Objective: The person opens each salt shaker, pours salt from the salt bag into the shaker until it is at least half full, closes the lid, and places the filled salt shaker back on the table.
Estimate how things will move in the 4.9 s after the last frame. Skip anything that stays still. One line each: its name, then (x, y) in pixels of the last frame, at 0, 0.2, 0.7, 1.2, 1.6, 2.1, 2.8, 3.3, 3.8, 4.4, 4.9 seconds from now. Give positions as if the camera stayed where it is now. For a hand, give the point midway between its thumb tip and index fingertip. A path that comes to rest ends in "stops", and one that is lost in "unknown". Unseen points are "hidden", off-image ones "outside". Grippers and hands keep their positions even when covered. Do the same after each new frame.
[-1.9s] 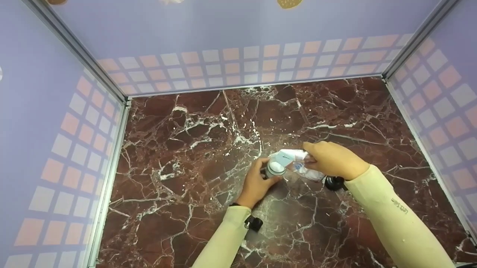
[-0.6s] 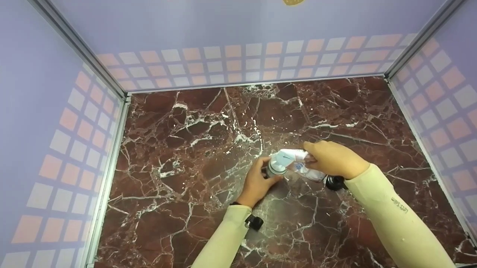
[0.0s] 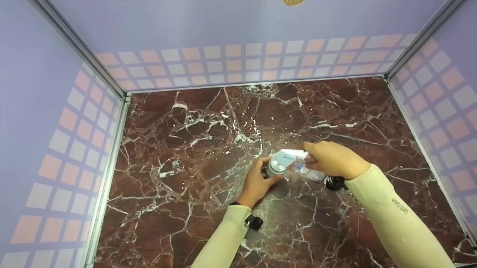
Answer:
white and red salt bag: (297, 163) (298, 163) (298, 163) (296, 163) (296, 163) (296, 166) (299, 173) (312, 170) (333, 141) (332, 133) (335, 139)
right hand: (305, 159) (305, 158) (305, 158) (303, 158) (302, 159) (305, 165) (305, 174) (315, 171) (335, 144) (331, 133) (336, 140)

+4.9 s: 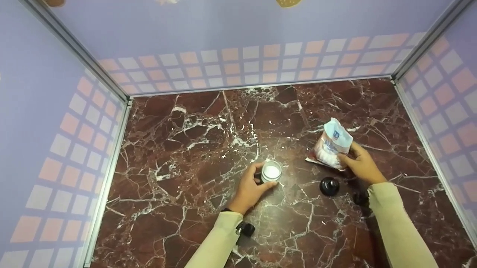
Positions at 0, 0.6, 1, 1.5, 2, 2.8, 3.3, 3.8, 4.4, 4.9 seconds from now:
white and red salt bag: (332, 145) (331, 147) (326, 152) (325, 151) stops
black shaker lid: (329, 186) (329, 186) (329, 186) (329, 186) (329, 186) (331, 192) (285, 173) (268, 173) (270, 171) (271, 170)
right hand: (335, 145) (336, 132) (330, 132) (334, 128) (339, 124) (329, 184) (287, 166) (265, 163) (268, 161) (268, 166)

